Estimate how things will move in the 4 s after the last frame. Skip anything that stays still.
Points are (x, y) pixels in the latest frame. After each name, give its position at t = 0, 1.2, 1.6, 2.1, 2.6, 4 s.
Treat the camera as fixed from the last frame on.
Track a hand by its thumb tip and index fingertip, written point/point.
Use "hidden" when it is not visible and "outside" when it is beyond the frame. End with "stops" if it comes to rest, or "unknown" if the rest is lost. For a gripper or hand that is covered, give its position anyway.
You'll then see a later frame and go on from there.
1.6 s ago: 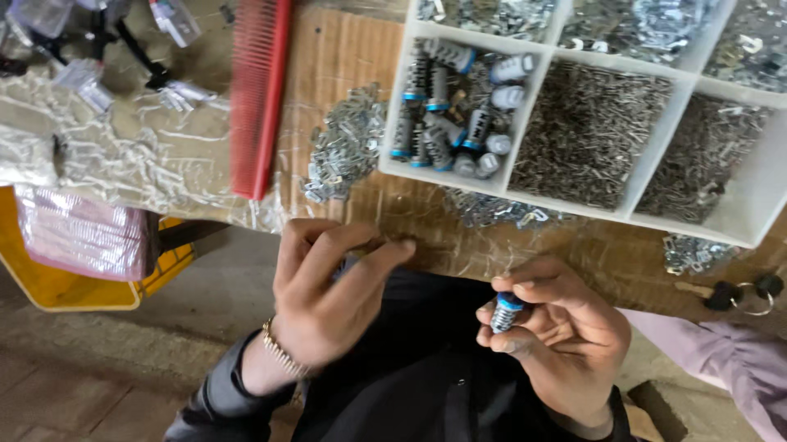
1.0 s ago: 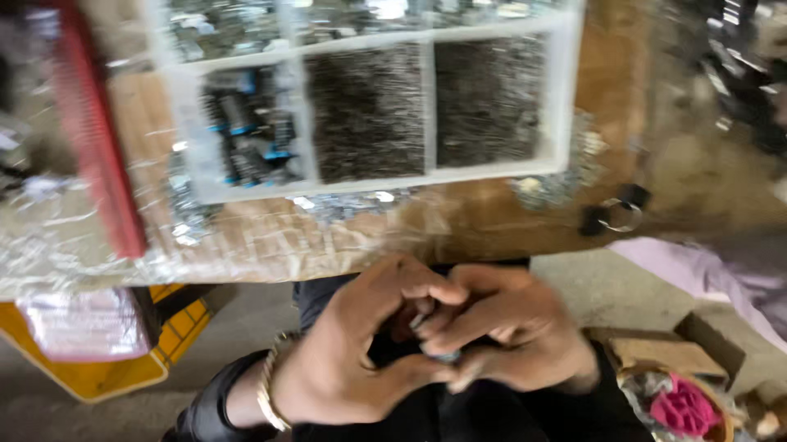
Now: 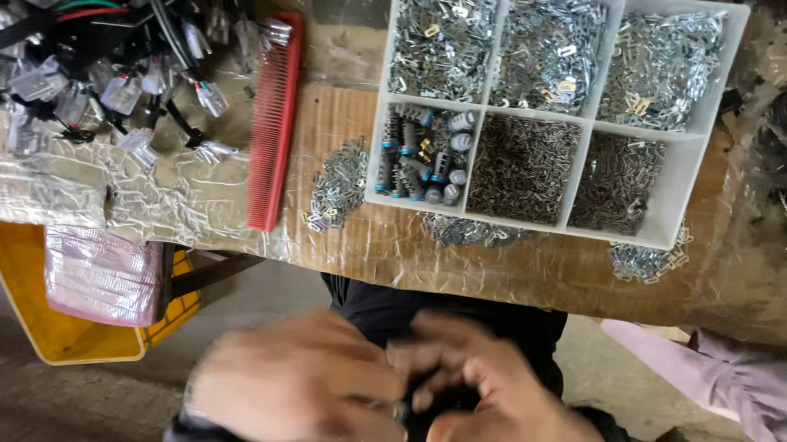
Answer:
grey lock cylinder with blue cap: (460, 142) (584, 160) (605, 158) (589, 189) (594, 182) (557, 191)
left hand: outside (506, 198)/(534, 142) (522, 207)/(521, 168) (517, 197)/(532, 167) (542, 194)/(543, 172) (537, 202)/(535, 199)
right hand: (440, 416)/(430, 344) (588, 166)/(594, 111) (605, 161)/(605, 120) (585, 201)/(621, 175) (589, 190)/(613, 147) (569, 196)/(581, 185)

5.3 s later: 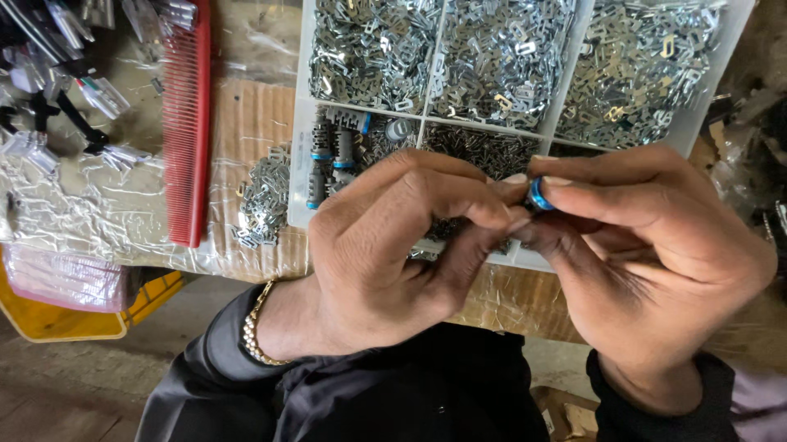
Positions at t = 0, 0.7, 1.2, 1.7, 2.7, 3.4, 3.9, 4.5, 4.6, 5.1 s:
grey lock cylinder with blue cap: (535, 195) (562, 171) (538, 202) (532, 206) (566, 174) (561, 179) (565, 169) (543, 195) (512, 210) (641, 396)
left hand: (508, 215)/(489, 203) (495, 185)/(479, 159) (517, 219)/(502, 201) (512, 220)/(498, 200) (515, 195)/(495, 160) (528, 203)/(512, 179) (520, 187)/(512, 169) (507, 209)/(505, 192) (505, 236)/(487, 212) (606, 286)/(611, 266)
right hand: (545, 210)/(563, 182) (548, 190)/(587, 138) (540, 220)/(564, 182) (532, 214)/(558, 180) (547, 194)/(595, 132) (548, 199)/(594, 153) (551, 184)/(595, 133) (537, 210)/(567, 180) (523, 228)/(543, 212) (598, 394)/(656, 372)

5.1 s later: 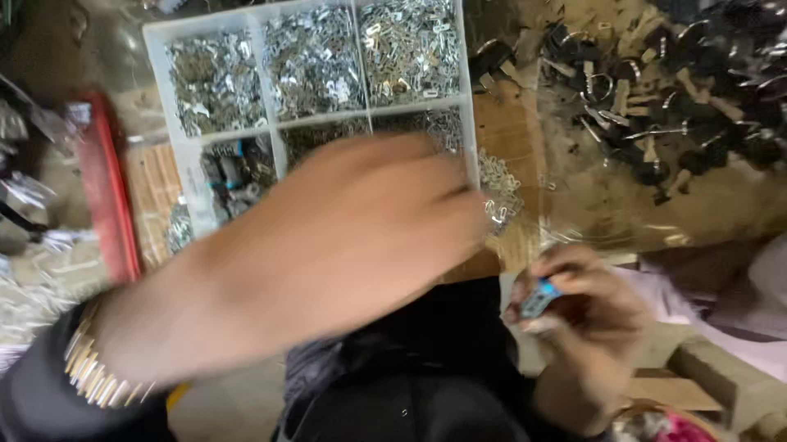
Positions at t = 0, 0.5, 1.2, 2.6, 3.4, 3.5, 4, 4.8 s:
grey lock cylinder with blue cap: (537, 298) (441, 328) (629, 265) (373, 357) (457, 328) (453, 331) (418, 367) (478, 342)
pair of black-headed keys on a ring: hidden hidden (536, 228) (519, 230) stops
right hand: (511, 312)/(536, 272) (442, 349)/(448, 319) (633, 260)/(658, 205) (374, 373)/(372, 340) (451, 351)/(460, 312) (453, 350)/(458, 313) (429, 380)/(422, 356) (474, 364)/(474, 328)

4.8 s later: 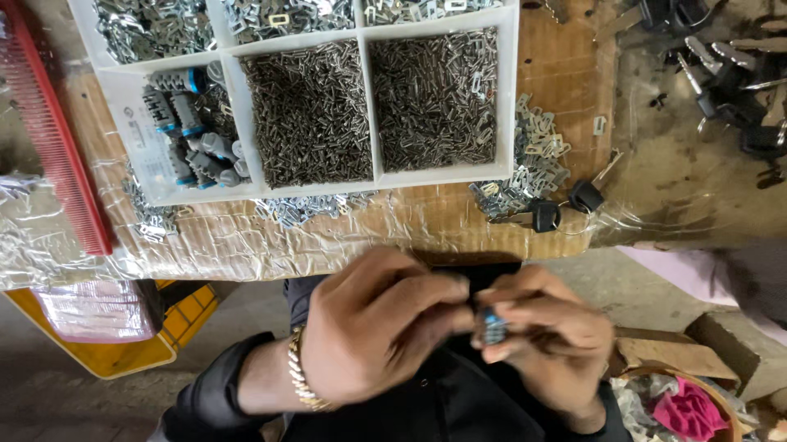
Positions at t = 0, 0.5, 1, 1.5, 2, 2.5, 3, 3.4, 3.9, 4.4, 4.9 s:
grey lock cylinder with blue cap: (493, 327) (515, 336) (522, 337) (447, 303) (465, 313) (460, 313) (454, 319) (420, 362) (419, 382) (512, 331) (508, 336)
left hand: (471, 310)/(455, 266) (448, 252)/(465, 204) (423, 300)/(435, 274) (398, 326)/(394, 314) (407, 273)/(406, 237) (377, 277)/(373, 268) (429, 334)/(425, 326) (388, 383)/(397, 382) (403, 405)/(410, 370) (431, 256)/(437, 210) (434, 270)/(417, 219)
right hand: (485, 350)/(490, 309) (504, 352)/(524, 312) (509, 356)/(534, 317) (442, 332)/(450, 293) (458, 331)/(469, 299) (458, 338)/(467, 292) (458, 339)/(465, 300) (439, 380)/(432, 353) (428, 410)/(420, 375) (518, 358)/(528, 318) (507, 359)/(522, 322)

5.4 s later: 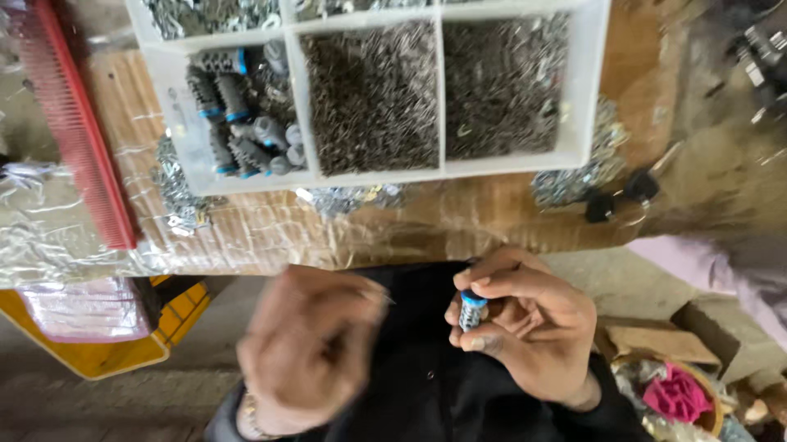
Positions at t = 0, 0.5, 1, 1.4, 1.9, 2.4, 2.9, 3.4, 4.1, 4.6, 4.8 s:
grey lock cylinder with blue cap: (471, 311) (420, 344) (490, 312) (442, 297) (464, 291) (456, 305) (458, 305) (457, 302) (461, 331) (543, 310) (547, 324)
left hand: (379, 288)/(378, 284) (412, 350)/(412, 326) (381, 284)/(382, 274) (403, 314)/(395, 312) (396, 309)/(393, 303) (427, 332)/(435, 326) (406, 296)/(398, 265) (359, 273)/(357, 261) (450, 337)/(453, 300) (487, 251)/(484, 204) (458, 271)/(468, 238)
right hand: (471, 334)/(481, 287) (439, 355)/(430, 329) (491, 328)/(497, 287) (450, 314)/(449, 271) (468, 311)/(470, 266) (462, 324)/(460, 283) (459, 320)/(458, 281) (460, 322)/(465, 271) (471, 357)/(469, 313) (547, 335)/(558, 296) (535, 339)/(556, 291)

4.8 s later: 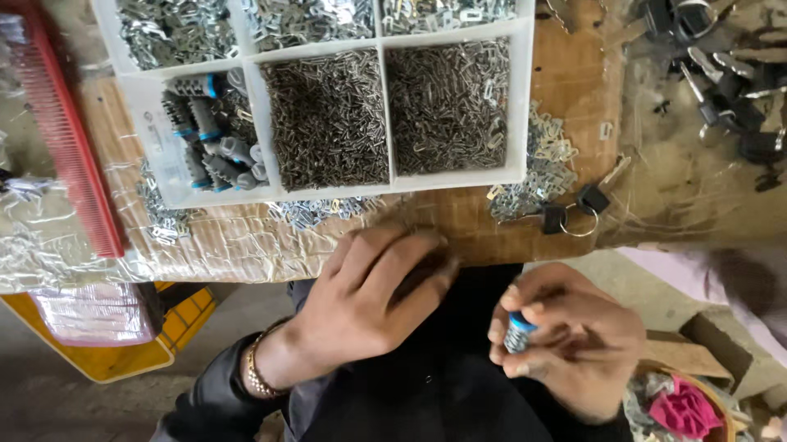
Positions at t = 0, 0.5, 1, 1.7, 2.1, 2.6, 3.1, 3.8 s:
grey lock cylinder with blue cap: (518, 333) (451, 307) (461, 311) (615, 258) (399, 308) (400, 304) (406, 327) (405, 323)
pair of black-headed keys on a ring: (573, 211) (573, 211) (573, 211) (527, 246) (296, 320) (294, 317) (344, 337) hidden
left hand: (432, 280)/(440, 248) (428, 330)/(423, 323) (457, 323)/(457, 319) (520, 276)/(522, 245) (340, 318)/(333, 303) (344, 320)/(325, 304) (390, 335)/(371, 314) (328, 383)/(338, 348)
right hand: (507, 347)/(525, 301) (462, 325)/(465, 291) (482, 338)/(482, 303) (623, 250)/(632, 224) (421, 309)/(414, 291) (399, 305)/(401, 288) (410, 319)/(410, 310) (420, 324)/(418, 320)

